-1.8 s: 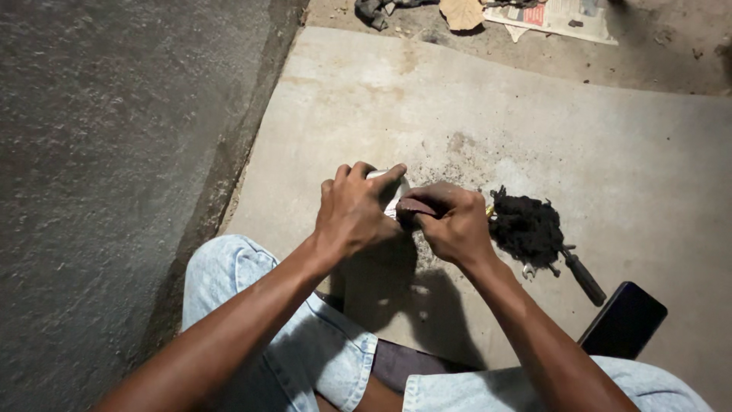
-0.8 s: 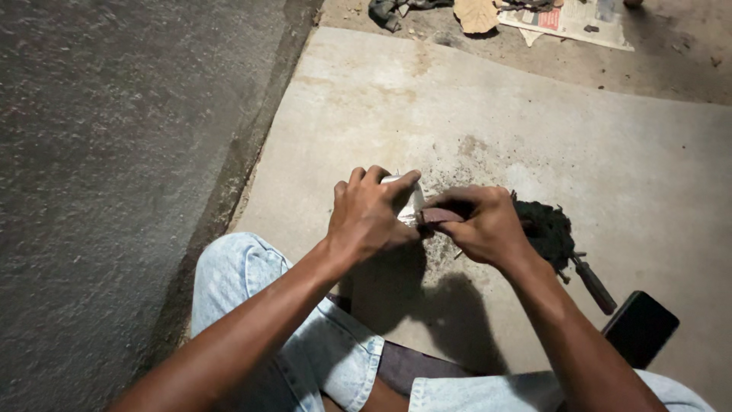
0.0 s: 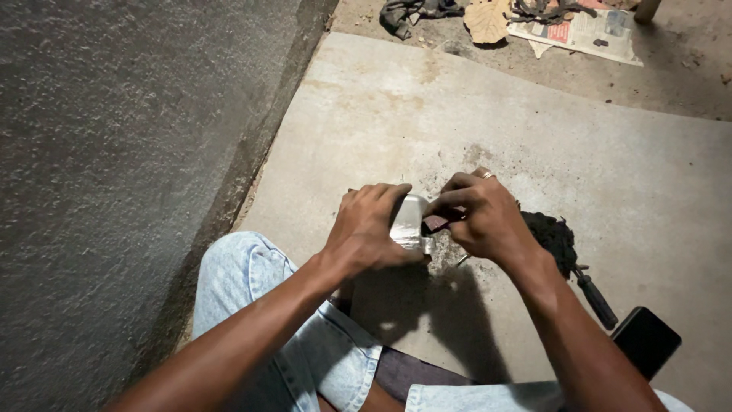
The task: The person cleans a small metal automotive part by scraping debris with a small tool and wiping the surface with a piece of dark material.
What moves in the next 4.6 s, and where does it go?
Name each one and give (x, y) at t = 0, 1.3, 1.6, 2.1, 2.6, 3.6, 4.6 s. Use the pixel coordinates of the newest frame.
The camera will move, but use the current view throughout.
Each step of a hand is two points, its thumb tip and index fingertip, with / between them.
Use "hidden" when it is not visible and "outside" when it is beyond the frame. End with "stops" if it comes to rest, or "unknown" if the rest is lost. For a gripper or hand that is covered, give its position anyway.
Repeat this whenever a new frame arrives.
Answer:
silver metal engine cover: (407, 223) (409, 227) (412, 229) (410, 227) (410, 225) (381, 236) (378, 237)
folded maroon and blue sandpaper: (438, 222) (420, 231) (454, 208) (439, 229) (439, 229) (431, 219) (418, 234)
left hand: (417, 259)/(406, 184) (416, 265)/(408, 191) (419, 265)/(409, 192) (418, 262)/(408, 192) (415, 259)/(408, 191) (379, 276)/(361, 192) (383, 274)/(363, 209)
right hand: (454, 215)/(429, 211) (422, 225)/(426, 224) (459, 210)/(449, 204) (428, 223)/(434, 223) (430, 221)/(438, 223) (433, 209)/(424, 210) (415, 224)/(410, 222)

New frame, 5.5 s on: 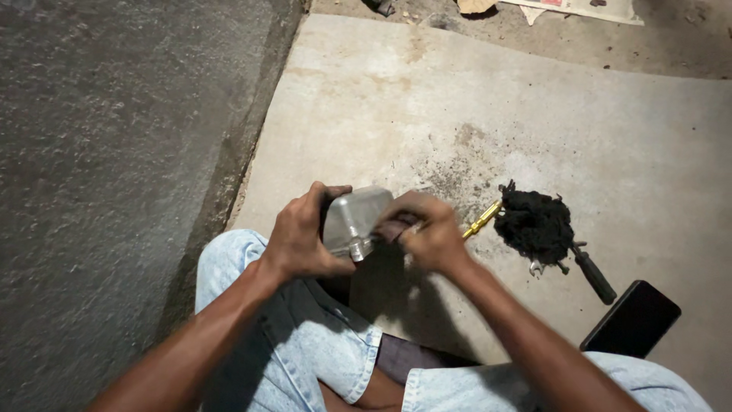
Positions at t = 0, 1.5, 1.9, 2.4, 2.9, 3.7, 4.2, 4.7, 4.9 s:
silver metal engine cover: (357, 222) (352, 217) (357, 212) (360, 212) (361, 211) (349, 214) (360, 171) (369, 195) (393, 230)
folded maroon and blue sandpaper: (391, 230) (398, 217) (403, 213) (401, 215) (406, 204) (412, 208) (458, 237) (470, 246) (475, 249)
left hand: (354, 261)/(337, 193) (350, 247)/(331, 184) (360, 241)/(334, 189) (359, 241)/(338, 189) (356, 239)/(333, 188) (346, 244)/(324, 187) (377, 217)/(322, 165) (400, 253)/(349, 184) (413, 223)/(398, 160)
right hand: (392, 221)/(387, 221) (400, 208)/(397, 206) (405, 206)/(401, 205) (405, 206)/(402, 203) (409, 198)/(408, 195) (423, 204)/(410, 201) (467, 237)/(463, 215) (397, 187)/(391, 183) (414, 190)/(411, 184)

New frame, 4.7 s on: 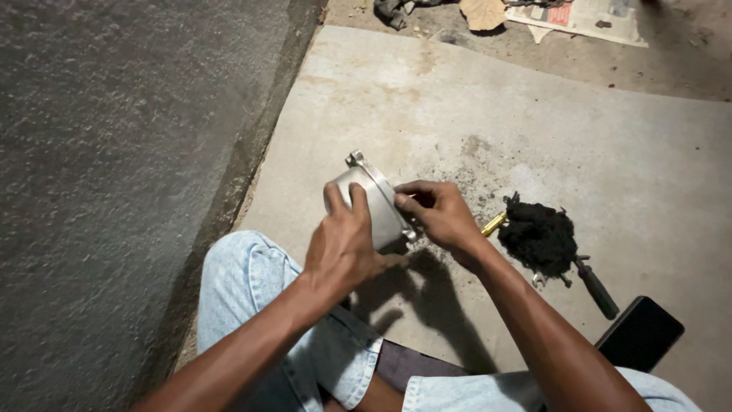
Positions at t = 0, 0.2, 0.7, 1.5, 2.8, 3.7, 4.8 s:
silver metal engine cover: (372, 206) (395, 240) (379, 239) (375, 231) (394, 263) stops
yellow-handled screwdriver: (493, 224) (493, 224) (490, 235) (472, 183) (422, 186) (422, 187) (415, 196)
left hand: (401, 263)/(353, 195) (415, 234)/(403, 174) (392, 208)/(367, 228) (387, 192)/(396, 181) (392, 209)/(398, 199) (395, 211)/(403, 198) (394, 213)/(405, 199)
right hand: (399, 199)/(394, 195) (415, 203)/(413, 198) (483, 218)/(503, 214) (479, 149)/(460, 155) (458, 138)/(452, 170) (470, 145)/(464, 172) (459, 146)/(454, 175)

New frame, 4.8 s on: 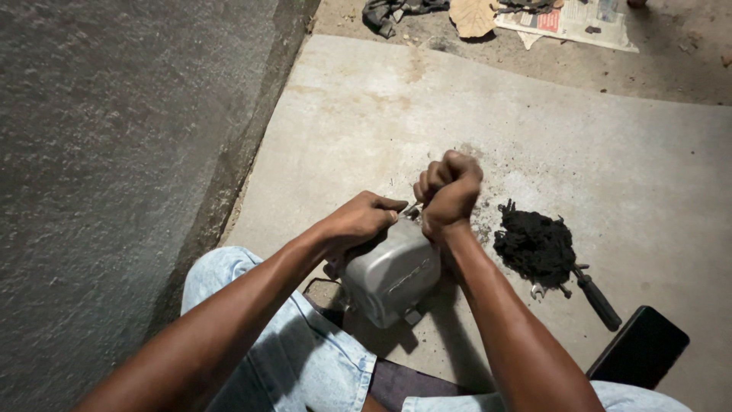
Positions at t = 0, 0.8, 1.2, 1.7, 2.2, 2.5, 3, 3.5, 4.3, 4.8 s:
yellow-handled screwdriver: (416, 205) (417, 200) (420, 196) (453, 177) (446, 174) (452, 177) (451, 184) (452, 177) (447, 177) (451, 183)
right hand: (459, 153)/(454, 181) (450, 158)/(446, 189) (459, 150)/(454, 181) (440, 190)/(447, 173) (421, 192)/(436, 176) (421, 195)/(442, 179) (419, 199)/(436, 185) (419, 197)/(433, 184) (416, 194)/(437, 180) (422, 190)/(435, 185)

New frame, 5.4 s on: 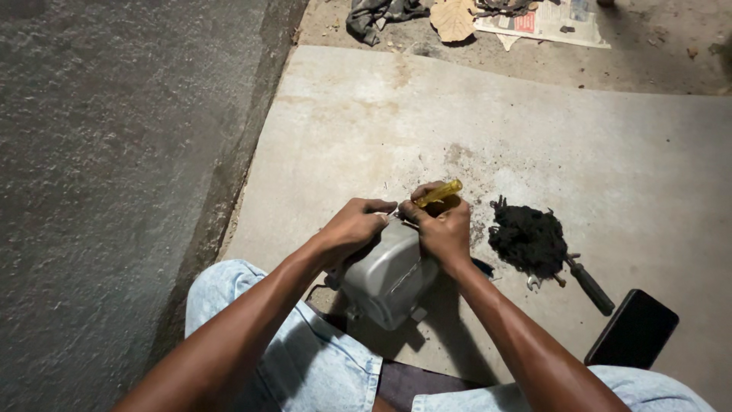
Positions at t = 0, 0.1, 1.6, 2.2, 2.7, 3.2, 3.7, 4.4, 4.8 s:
left hand: (386, 222)/(397, 212) (386, 223)/(394, 209) (382, 226)/(392, 214) (379, 229)/(388, 214) (380, 228)/(385, 215) (381, 231)/(386, 216) (379, 233)/(386, 214) (382, 229)/(388, 214) (382, 237)/(387, 219)
right hand: (407, 202)/(417, 195) (409, 201)/(416, 195) (404, 207)/(409, 200) (403, 208)/(406, 203) (420, 215)/(405, 206) (421, 217)/(409, 206) (409, 213)/(408, 206) (402, 206)/(409, 200) (400, 211)/(405, 204)

